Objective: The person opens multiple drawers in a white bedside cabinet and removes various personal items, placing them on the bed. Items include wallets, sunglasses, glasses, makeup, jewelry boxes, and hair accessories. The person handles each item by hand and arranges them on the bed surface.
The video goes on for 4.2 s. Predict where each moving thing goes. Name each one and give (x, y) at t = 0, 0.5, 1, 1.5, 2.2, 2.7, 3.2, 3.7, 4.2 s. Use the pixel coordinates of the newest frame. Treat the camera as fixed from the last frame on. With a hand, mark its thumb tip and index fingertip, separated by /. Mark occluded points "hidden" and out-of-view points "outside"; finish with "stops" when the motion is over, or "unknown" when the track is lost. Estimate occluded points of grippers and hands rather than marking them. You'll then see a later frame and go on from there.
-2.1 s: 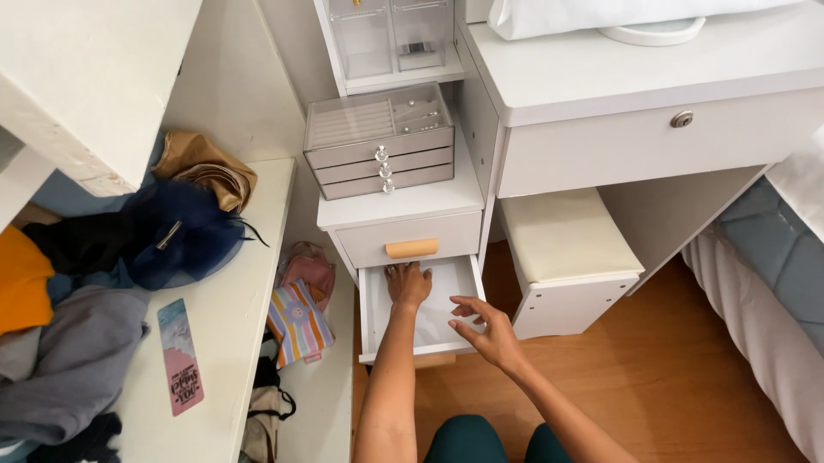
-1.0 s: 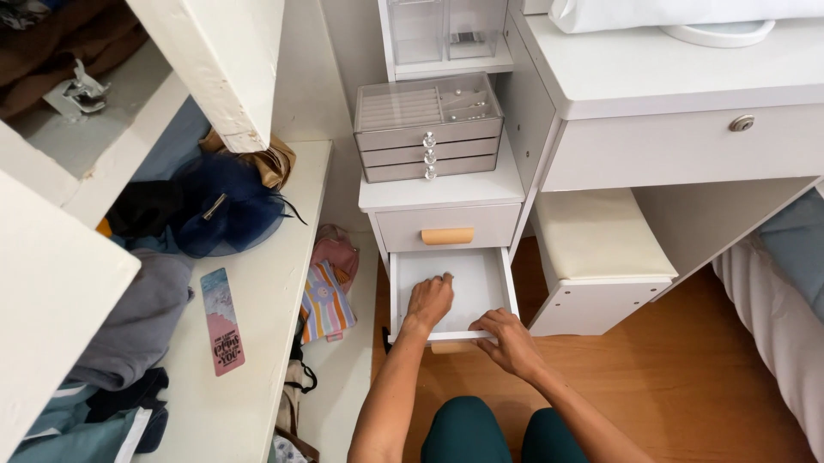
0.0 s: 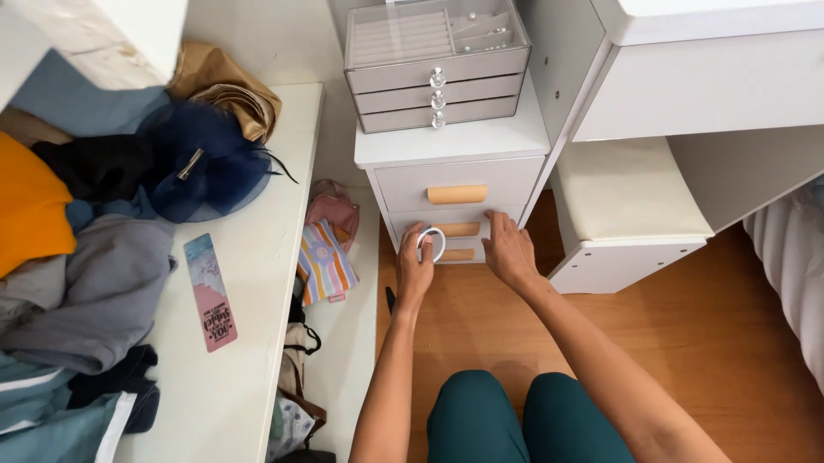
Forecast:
white drawer with wooden handle: (458, 253) (458, 253) (458, 253) (458, 253) (458, 253) (458, 253) (460, 255) (465, 269) (461, 285)
round patterned pocket mirror: (431, 244) (516, 255) outside outside hidden hidden hidden hidden hidden
left hand: (429, 240)/(429, 245) (516, 247)/(525, 242) outside outside (640, 292)/(643, 258) (480, 291)/(469, 255) (455, 258)/(431, 261) (457, 283)/(454, 290) (460, 316)/(448, 317)
right hand: (487, 242)/(488, 216) (526, 256)/(520, 246) outside outside (714, 288)/(723, 259) (533, 267)/(528, 233) (507, 271)/(501, 248) (505, 279)/(501, 262) (501, 317)/(497, 311)

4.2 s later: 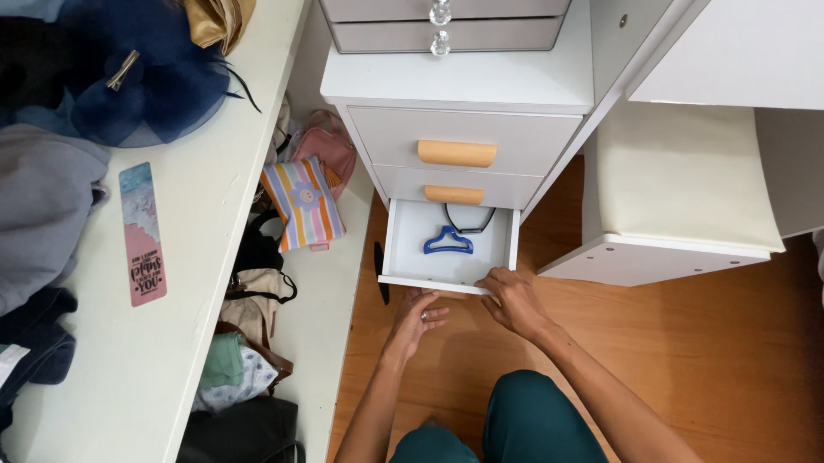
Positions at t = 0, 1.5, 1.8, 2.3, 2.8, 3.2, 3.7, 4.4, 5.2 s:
white drawer with wooden handle: (449, 252) (457, 227) (449, 224) stops
blue hair claw clip: (448, 242) (447, 201) (474, 249) (458, 222) (525, 220) hidden hidden hidden hidden
black headband: (469, 226) (542, 267) (501, 319) (503, 275) (556, 268) outside hidden hidden hidden
left hand: (437, 291)/(426, 288) (451, 230)/(446, 213) (478, 269)/(466, 272) (467, 242)/(460, 249) (512, 227)/(526, 260) unknown
right hand: (484, 299)/(481, 291) (503, 283)/(490, 272) (496, 280)/(499, 243) (503, 261)/(502, 231) (567, 259)/(561, 228) unknown

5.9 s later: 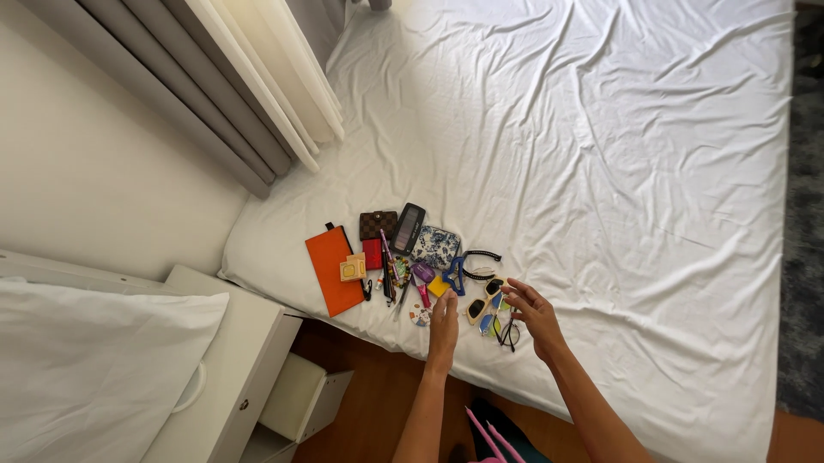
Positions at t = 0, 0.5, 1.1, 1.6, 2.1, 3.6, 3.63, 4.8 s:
left hand: (454, 292)/(451, 290) (441, 439)/(429, 377) outside outside outside outside outside outside
right hand: (509, 295)/(509, 278) (544, 419)/(534, 378) outside outside outside outside outside outside

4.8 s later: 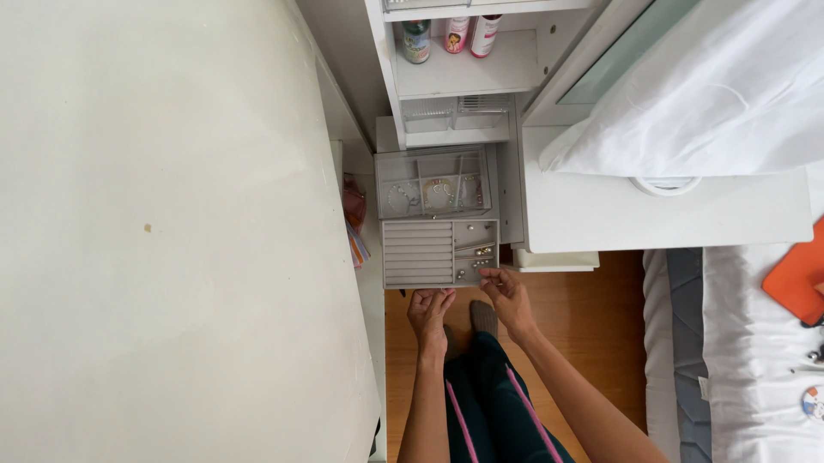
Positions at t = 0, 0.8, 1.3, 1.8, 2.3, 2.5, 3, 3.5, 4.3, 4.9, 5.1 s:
gray jewelry tray with ring rolls and earrings: (440, 253) (462, 275) (494, 306) (552, 330) (588, 367) (594, 370) (705, 407) outside outside outside outside
left hand: (446, 292)/(438, 293) (467, 324)/(459, 325) (503, 368)/(494, 367) (559, 396)/(549, 392) (600, 440)/(587, 433) (609, 448)/(597, 441) outside/(693, 449) outside outside outside outside
right hand: (485, 283)/(481, 274) (525, 313)/(518, 300) (563, 357)/(558, 339) (616, 394)/(601, 382) (669, 440)/(674, 417) (680, 446)/(683, 427) outside outside outside outside outside

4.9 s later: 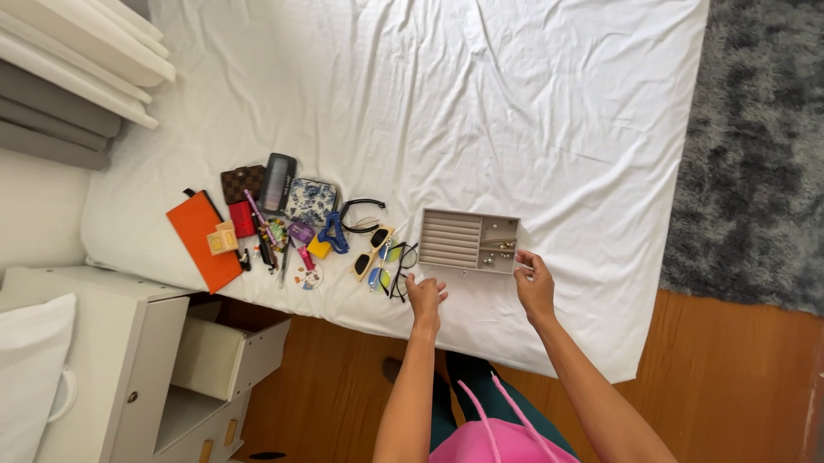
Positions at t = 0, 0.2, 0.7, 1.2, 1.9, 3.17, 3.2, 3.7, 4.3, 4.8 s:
left hand: (434, 282)/(410, 276) (397, 297)/(384, 286) (236, 417)/(233, 405) outside outside outside outside outside outside outside
right hand: (519, 273)/(519, 252) (488, 279)/(486, 260) (315, 368)/(307, 350) outside outside outside outside outside outside outside

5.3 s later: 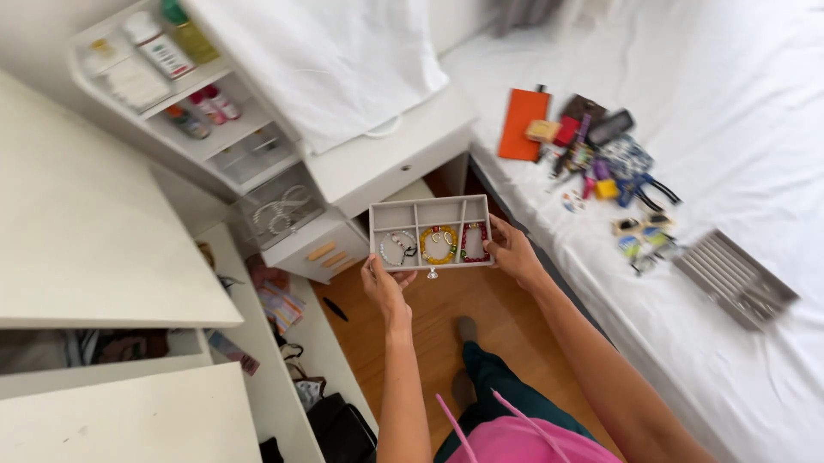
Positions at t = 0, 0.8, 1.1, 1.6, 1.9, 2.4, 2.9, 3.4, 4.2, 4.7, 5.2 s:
gray divided jewelry tray with bracelets: (431, 233) (688, 296) (687, 320) (691, 313) (699, 309) (701, 316) (701, 316) hidden hidden hidden hidden
left hand: (371, 256)/(378, 259) (648, 276)/(632, 270) (663, 296)/(645, 288) (714, 284)/(688, 271) (696, 277)/(669, 266) (577, 249)/(552, 240) (374, 297)/(357, 285) (275, 274)/(263, 273) (266, 219)/(277, 224) (294, 229)/(293, 232) (294, 243)/(299, 249)
right hand: (482, 243)/(483, 214) (760, 342)/(776, 326) (750, 363)/(764, 352) (734, 349)/(745, 345) (777, 324)/(787, 314) (690, 248)/(694, 222) (487, 245)/(476, 221) (343, 210)/(338, 195) (263, 174)/(269, 183) (271, 183)/(275, 187) (272, 187)/(273, 187)

